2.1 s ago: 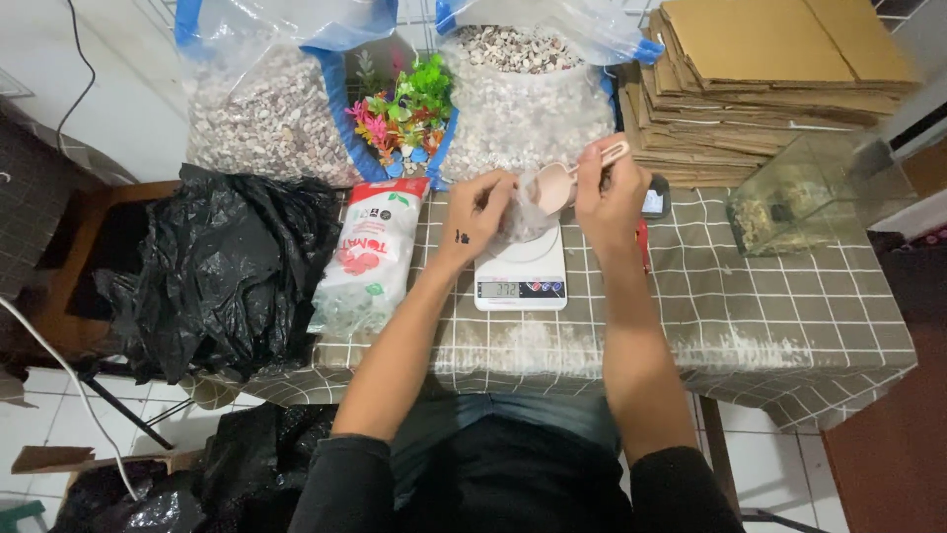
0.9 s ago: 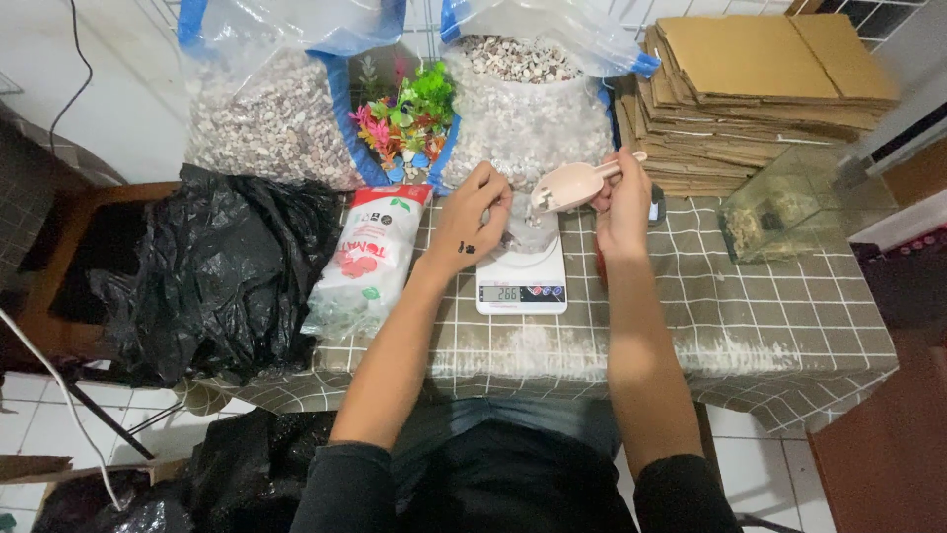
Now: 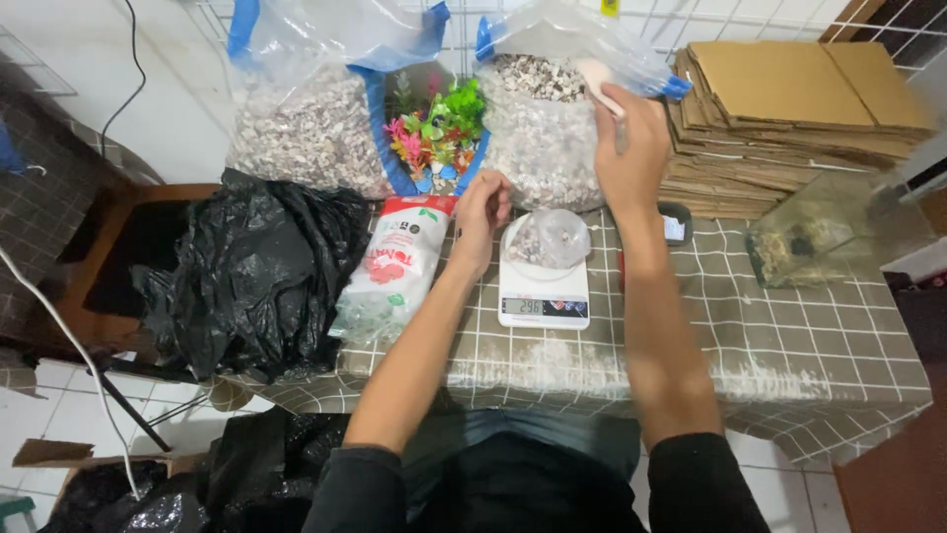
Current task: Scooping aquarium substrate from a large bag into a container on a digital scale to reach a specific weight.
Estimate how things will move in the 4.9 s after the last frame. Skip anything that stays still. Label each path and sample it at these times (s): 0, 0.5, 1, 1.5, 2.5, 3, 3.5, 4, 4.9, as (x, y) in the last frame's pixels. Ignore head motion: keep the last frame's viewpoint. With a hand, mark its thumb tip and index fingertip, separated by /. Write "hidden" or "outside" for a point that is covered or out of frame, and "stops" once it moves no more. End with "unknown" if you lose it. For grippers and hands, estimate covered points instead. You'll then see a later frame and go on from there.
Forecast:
pale pink plastic scoop: (599, 86) (616, 213) (602, 205) (605, 214) (591, 211) (608, 204) (628, 121) (628, 158) (601, 209)
small clear plastic bag of gravel: (546, 241) (561, 245) (565, 232) (567, 237) (563, 237) (554, 242) (546, 239) (546, 239) (558, 232)
left hand: (498, 179)/(504, 188) (571, 232)/(549, 226) (552, 205)/(568, 198) (552, 229)/(562, 204) (537, 235)/(577, 197) (528, 220)/(539, 235) (495, 182)/(513, 182) (487, 176)/(501, 179) (573, 261)/(558, 202)
right hand: (604, 109)/(603, 91) (667, 168)/(649, 184) (633, 176)/(622, 191) (639, 168)/(614, 189) (621, 179)/(601, 192) (661, 174)/(634, 186) (688, 114)/(665, 124) (677, 155)/(656, 151) (639, 178)/(616, 194)

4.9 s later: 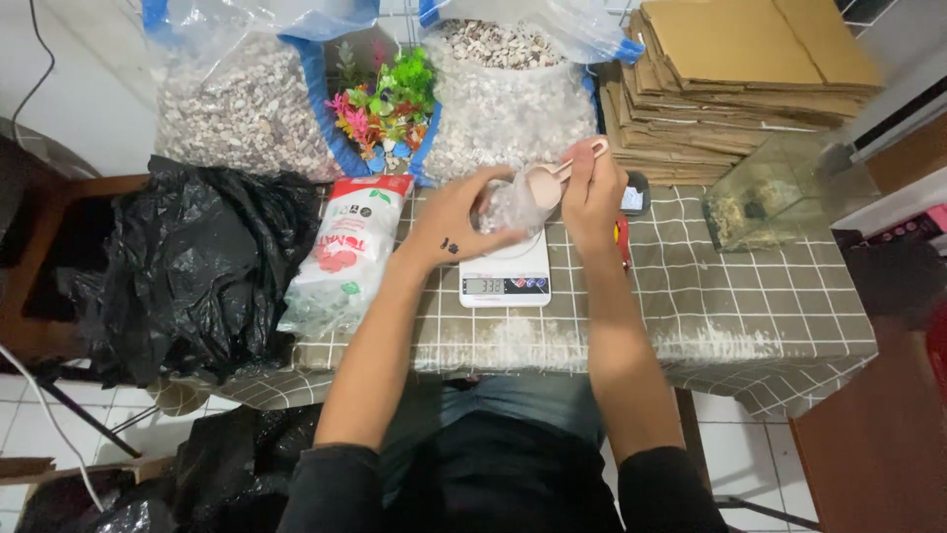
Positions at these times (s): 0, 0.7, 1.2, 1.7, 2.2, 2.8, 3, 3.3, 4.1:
pale pink plastic scoop: (553, 179) (552, 175) (569, 171) (581, 67) (585, 105) (556, 178) (555, 181) (556, 191) (547, 184)
left hand: (526, 235)/(510, 175) (526, 243)/(521, 161) (486, 195)/(472, 206) (420, 149)/(436, 162) (421, 144)/(436, 155) (515, 200)/(504, 178) (534, 241)/(526, 172) (517, 209)/(512, 173) (520, 230)/(522, 194)
right hand: (589, 145)/(568, 163) (592, 141)/(563, 159) (635, 141)/(597, 155) (620, 81)/(620, 64) (644, 111)/(623, 104) (619, 139)/(582, 155) (610, 146)/(581, 162) (605, 149)/(569, 170) (597, 151)/(571, 166)

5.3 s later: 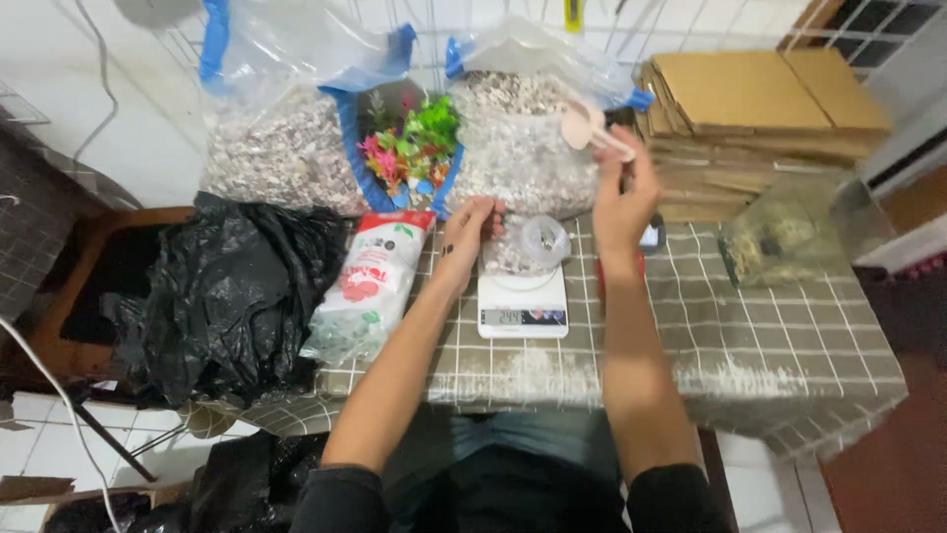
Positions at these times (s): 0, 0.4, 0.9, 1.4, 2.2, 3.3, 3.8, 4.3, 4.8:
pale pink plastic scoop: (590, 130) (602, 210) (557, 225) (569, 225) (586, 215) (589, 160) (602, 213) (575, 231) (569, 234)
left hand: (490, 200)/(502, 210) (515, 214)/(511, 219) (522, 222)/(517, 230) (530, 287)/(526, 235) (521, 241)/(517, 238) (500, 219)/(493, 203) (508, 223)/(505, 222) (531, 236)/(511, 249) (527, 231)/(524, 242)
right hand: (611, 154)/(612, 130) (678, 174)/(645, 186) (594, 193)/(580, 204) (616, 185)/(592, 204) (652, 189)/(621, 200) (621, 178)/(616, 164) (684, 193)/(648, 198) (640, 192)/(610, 206) (621, 192)/(595, 209)

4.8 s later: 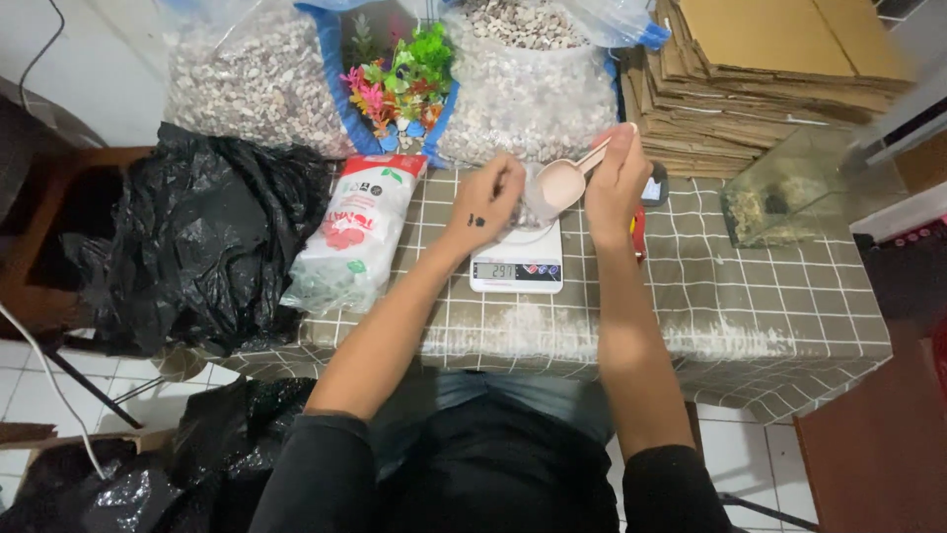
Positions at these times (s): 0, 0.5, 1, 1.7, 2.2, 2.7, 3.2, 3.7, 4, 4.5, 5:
pale pink plastic scoop: (570, 176) (563, 176) (591, 163) (583, 41) (600, 88) (615, 164) (576, 171) (568, 177) (564, 175) (560, 175) (580, 158)
left hand: (524, 173)/(521, 185) (530, 228)/(512, 183) (532, 214)/(564, 161) (455, 129)/(472, 132) (456, 134)/(469, 134) (468, 136)/(482, 142) (533, 221)/(544, 168) (537, 216)/(541, 173) (535, 220)/(520, 185) (533, 201)/(518, 185) (504, 173)/(516, 157)
right hand: (630, 128)/(598, 149) (612, 123)/(580, 149) (656, 123)/(616, 138) (647, 39)/(635, 24) (625, 115)/(624, 90) (707, 122)/(665, 138) (633, 130)/(611, 142) (616, 128)/(596, 146) (618, 126)/(592, 147) (610, 127)/(585, 146) (650, 126)/(614, 138)

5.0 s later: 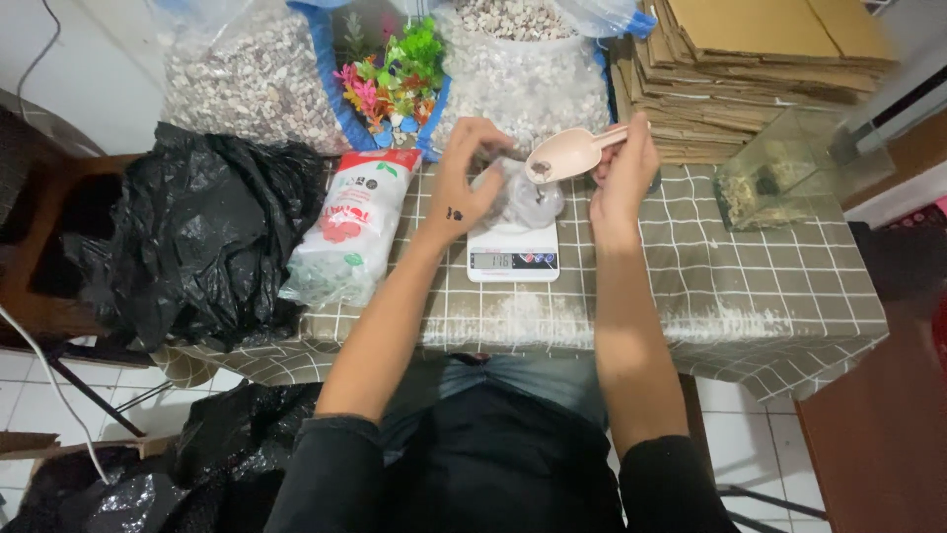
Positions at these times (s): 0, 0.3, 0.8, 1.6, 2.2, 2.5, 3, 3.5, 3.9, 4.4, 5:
pale pink plastic scoop: (576, 151) (583, 73) outside (563, 171) (577, 171) (558, 181) (562, 182) (584, 176) (602, 175) (622, 165) (574, 23)
left hand: (500, 165)/(512, 148) (459, 107)/(465, 99) (458, 62)/(467, 62) (528, 160)/(517, 158) (514, 223)/(509, 159) (509, 229)/(518, 150) (522, 204)/(542, 140) (507, 204)/(510, 176) (475, 142)/(476, 115) (453, 126)/(460, 109) (477, 71)/(489, 69)
right hand: (643, 116)/(608, 130) (666, 54)/(632, 65) outside (576, 136)/(589, 145) (590, 165)/(601, 169) (572, 174)/(583, 175) (569, 172)/(574, 189) (606, 175)/(612, 195) (625, 171)/(633, 194) (641, 165)/(645, 191) (591, 20)/(602, 35)

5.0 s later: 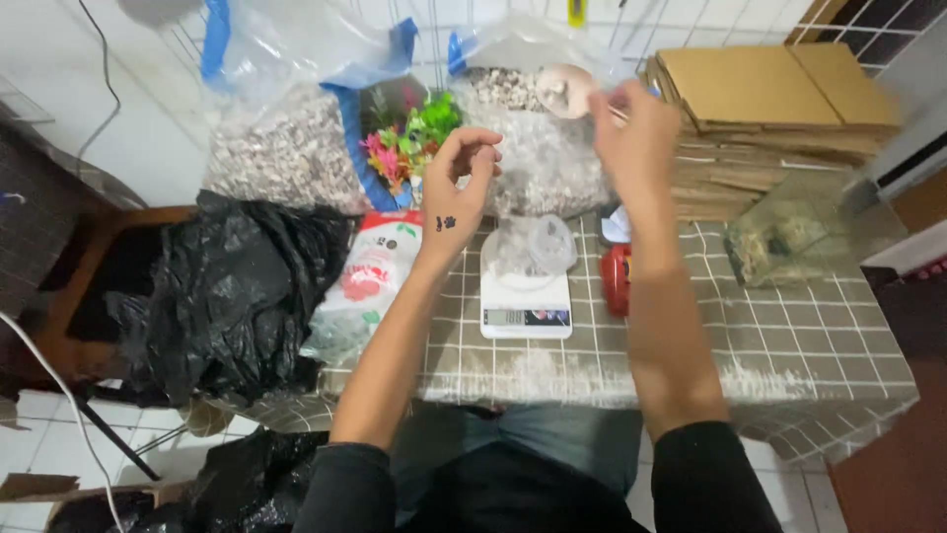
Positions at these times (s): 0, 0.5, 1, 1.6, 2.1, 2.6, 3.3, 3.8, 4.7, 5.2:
pale pink plastic scoop: (577, 96) (591, 118) (589, 245) (574, 228) (570, 238) (580, 233) (571, 241) (578, 235) (618, 225) (621, 228)
small clear plastic bag of gravel: (531, 249) (531, 249) (537, 241) (520, 233) (544, 238) (529, 235) (532, 243) (538, 239) (530, 247) (530, 247)
left hand: (486, 147)/(498, 144) (502, 191)/(500, 194) (546, 224)/(528, 233) (511, 255)/(522, 207) (554, 227)/(552, 212) (524, 271)/(521, 204) (524, 268)/(521, 209) (539, 270)/(537, 191) (465, 195)/(490, 189) (442, 180)/(460, 175)
right hand: (593, 94)/(604, 106) (600, 130)/(613, 125) (603, 242)/(617, 246) (593, 226)/(598, 236) (577, 226)/(586, 239) (584, 232)/(595, 235) (579, 233)/(585, 247) (597, 229)/(595, 246) (649, 221)/(648, 241) (653, 221)/(651, 243)

